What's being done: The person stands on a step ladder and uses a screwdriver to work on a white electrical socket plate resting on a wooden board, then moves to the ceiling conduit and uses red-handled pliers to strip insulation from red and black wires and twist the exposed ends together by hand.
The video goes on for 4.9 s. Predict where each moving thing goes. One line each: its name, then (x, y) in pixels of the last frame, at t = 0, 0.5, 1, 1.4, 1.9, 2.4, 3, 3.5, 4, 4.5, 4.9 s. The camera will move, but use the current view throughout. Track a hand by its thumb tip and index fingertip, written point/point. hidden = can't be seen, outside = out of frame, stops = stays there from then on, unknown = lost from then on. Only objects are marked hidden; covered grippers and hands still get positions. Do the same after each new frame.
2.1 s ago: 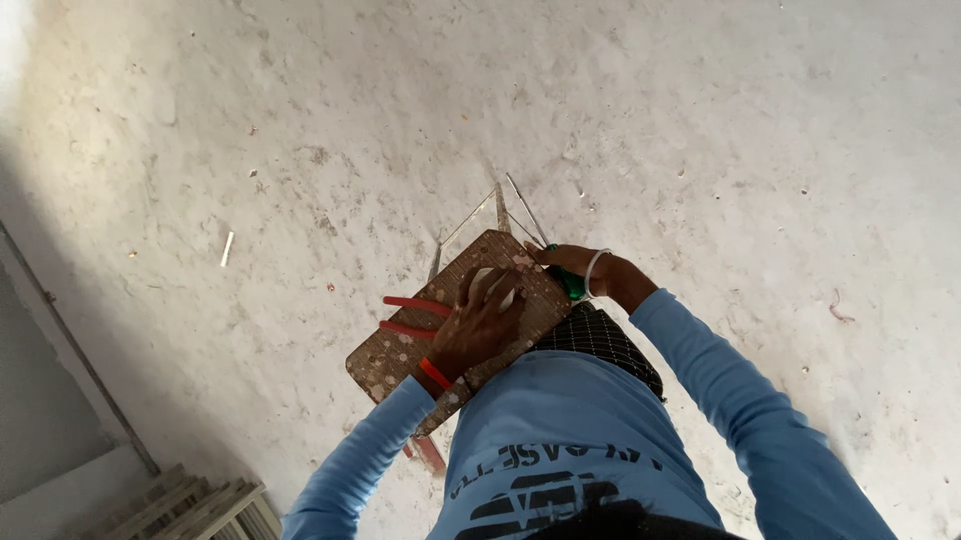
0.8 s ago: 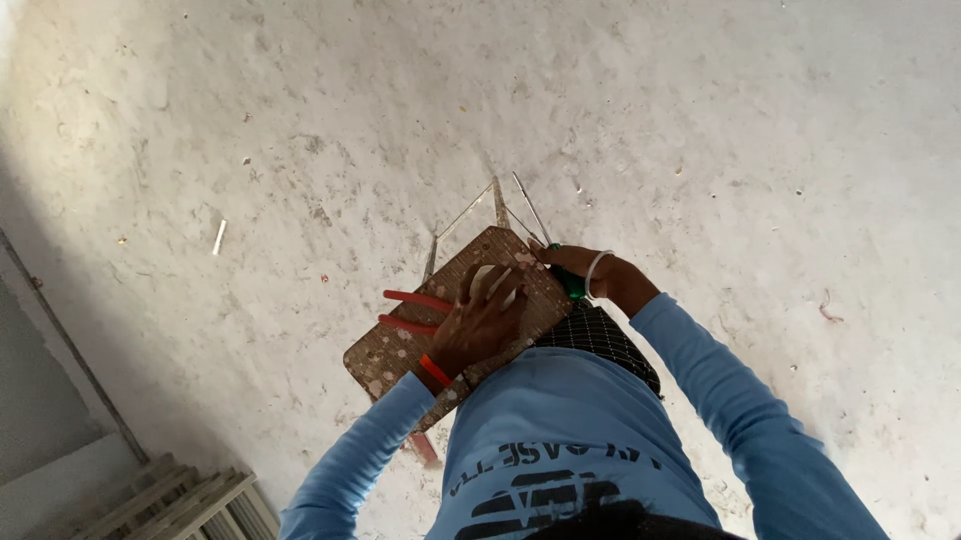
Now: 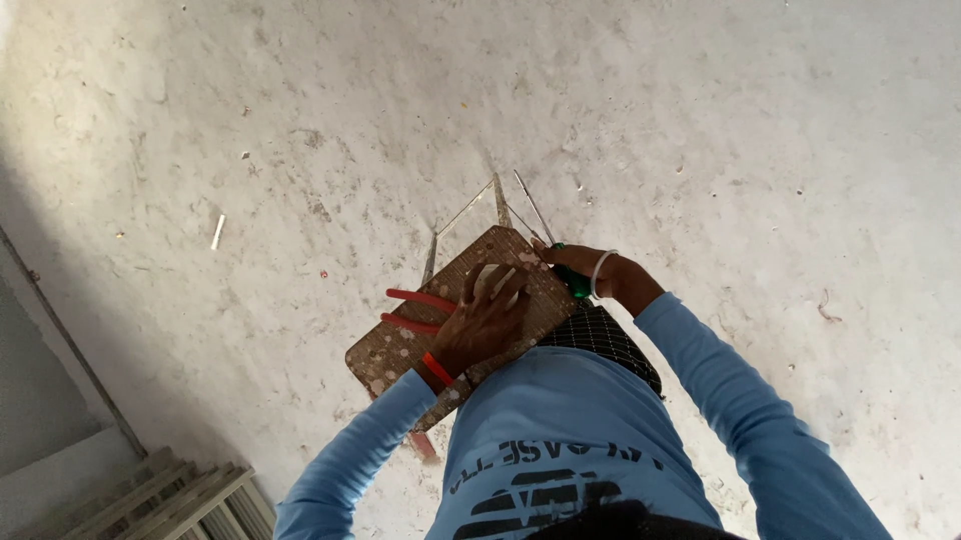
green-handled screwdriver: (553, 241) (554, 240) (559, 247) (566, 241) (558, 239) (563, 235) (570, 236) (583, 233) (576, 253) (524, 240) (514, 250)
left hand: (523, 319)/(525, 292) (522, 319)/(524, 293) (522, 320)/(527, 288) (458, 324)/(451, 288) (539, 323)/(527, 277) (532, 316)/(528, 280) (501, 338)/(502, 306) (411, 375)/(384, 350) (409, 364)/(380, 344) (472, 391)/(422, 357) (484, 384)/(460, 347)
right hand: (540, 249)/(540, 266) (538, 247)/(541, 266) (545, 252)/(544, 267) (550, 246)/(550, 260) (541, 242)/(544, 262) (546, 240)/(552, 265) (549, 241)/(554, 263) (555, 238)/(557, 252) (567, 252)/(588, 264) (530, 260)/(534, 242) (525, 270)/(525, 248)

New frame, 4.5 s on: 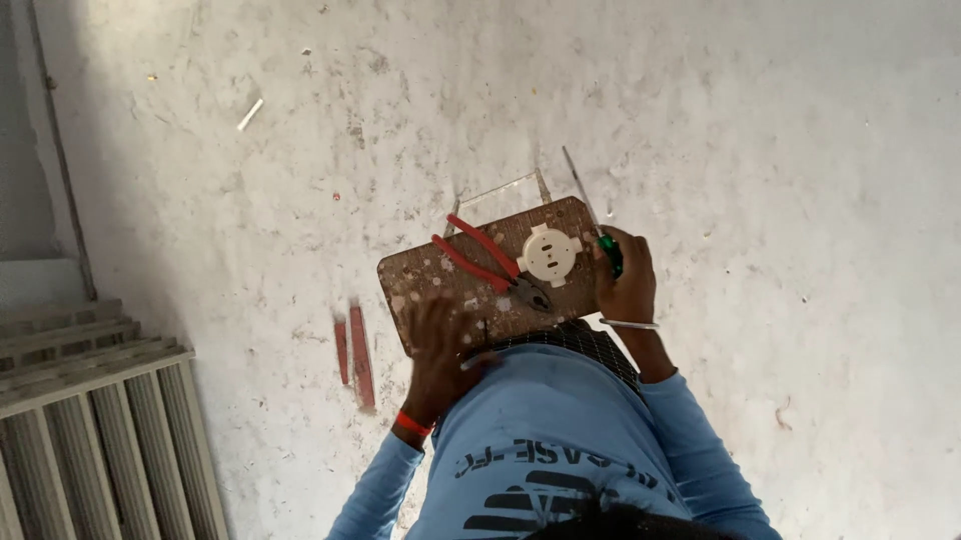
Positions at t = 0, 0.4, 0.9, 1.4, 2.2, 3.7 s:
green-handled screwdriver: (598, 225) (585, 231) (597, 244) (582, 277) (630, 331) (684, 276)
left hand: (497, 352)/(465, 302) (506, 350)/(495, 307) (481, 322)/(484, 294) (555, 244)/(577, 238) (553, 323)/(581, 308) (574, 276)/(585, 204)
right hand: (598, 246)/(606, 230) (588, 254)/(596, 232) (605, 265)/(606, 243) (594, 303)/(590, 278) (628, 344)/(628, 311) (682, 293)/(683, 283)

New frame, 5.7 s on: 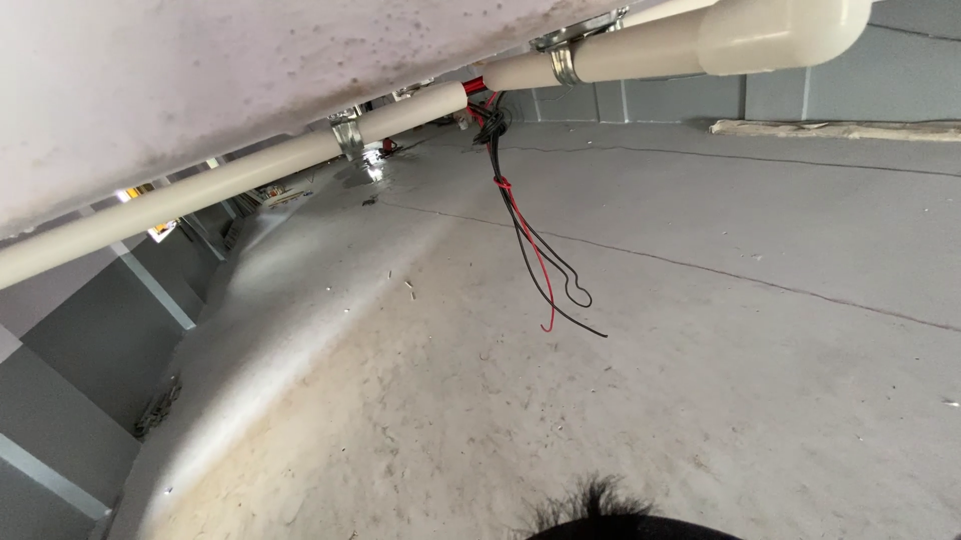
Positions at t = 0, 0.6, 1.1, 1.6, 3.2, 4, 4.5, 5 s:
red-handled pliers: outside outside outside outside hidden (507, 253) (514, 240) (526, 253)
red wire: (532, 247) (532, 247) (532, 247) (532, 247) (532, 247) (514, 216) (510, 205) (516, 211)
black wires: (538, 252) (538, 252) (538, 252) (538, 252) (538, 252) (482, 254) (475, 262) (483, 279)

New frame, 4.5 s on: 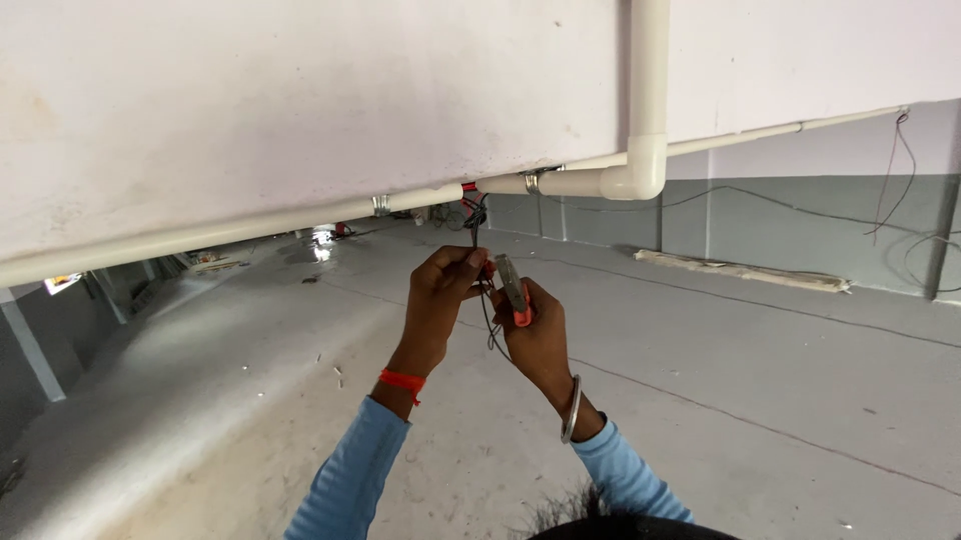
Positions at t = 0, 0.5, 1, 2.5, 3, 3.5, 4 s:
red-handled pliers: (515, 295) (523, 305) (523, 301) (505, 290) (518, 274) (522, 281) (552, 295)
red wire: (488, 285) (491, 291) (491, 297) (480, 295) (474, 272) (486, 270) (503, 261)
black wires: (486, 307) (489, 321) (490, 326) (490, 316) (490, 306) (497, 332) (507, 317)
left hand: (475, 256)/(486, 257) (477, 261)/(483, 255) (480, 262)/(470, 250) (459, 273)/(462, 270) (450, 287)/(462, 269) (454, 276)/(469, 265) (457, 262)/(472, 255)
right hand: (499, 299)/(499, 300) (499, 300)/(498, 296) (495, 294)/(495, 297) (477, 301)/(475, 296) (485, 264)/(478, 280) (508, 248)/(501, 250) (556, 268)/(535, 284)

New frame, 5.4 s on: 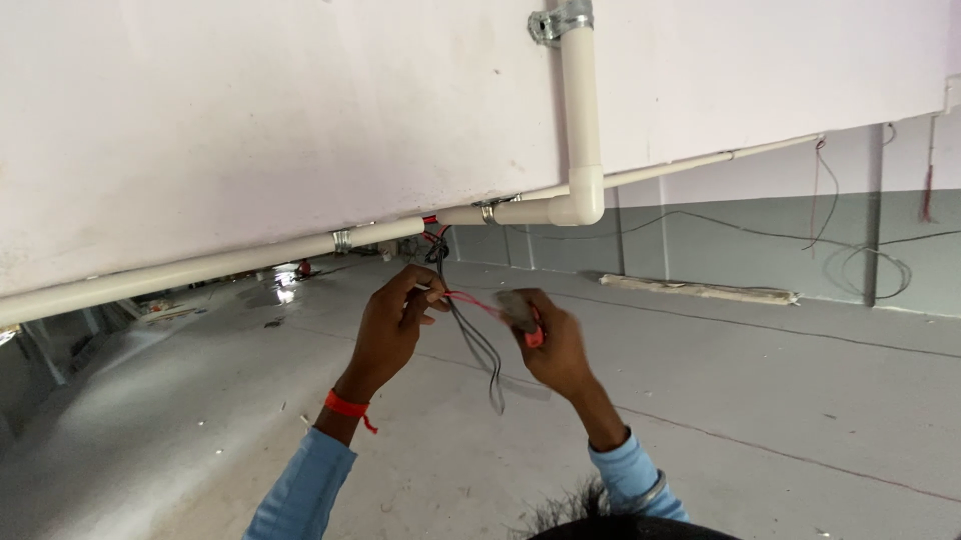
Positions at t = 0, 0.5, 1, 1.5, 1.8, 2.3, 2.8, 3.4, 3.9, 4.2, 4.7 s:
red-handled pliers: (524, 321) (550, 326) (543, 324) (553, 326) (517, 331) (494, 281) (476, 278) (500, 275) (490, 344) (480, 315) (486, 296)
red wire: (473, 300) (469, 297) (488, 295) (465, 354) (456, 389) (455, 331) (443, 281) stops
black wires: (471, 336) (473, 345) (431, 354) (442, 359) (436, 362) (468, 345) (461, 330) (448, 328) (467, 357) (474, 360) (481, 354)
left hand: (430, 290)/(439, 288) (428, 286)/(436, 281) (415, 300)/(411, 293) (423, 314)/(424, 295) (434, 310)/(423, 294) (486, 467)/(490, 425) (424, 342)/(427, 316) (438, 265)/(435, 255) (439, 275)/(437, 265) (436, 270)/(429, 267) (427, 271)/(429, 262)
right hand: (507, 319)/(502, 303) (530, 309)/(531, 321) (519, 328)/(521, 321) (526, 318)/(524, 303) (484, 332)/(483, 325) (460, 285)/(456, 276) (452, 287)/(455, 268) (504, 281)/(500, 254) (462, 325)/(436, 330) (454, 302)/(448, 304) (460, 282)/(455, 285)

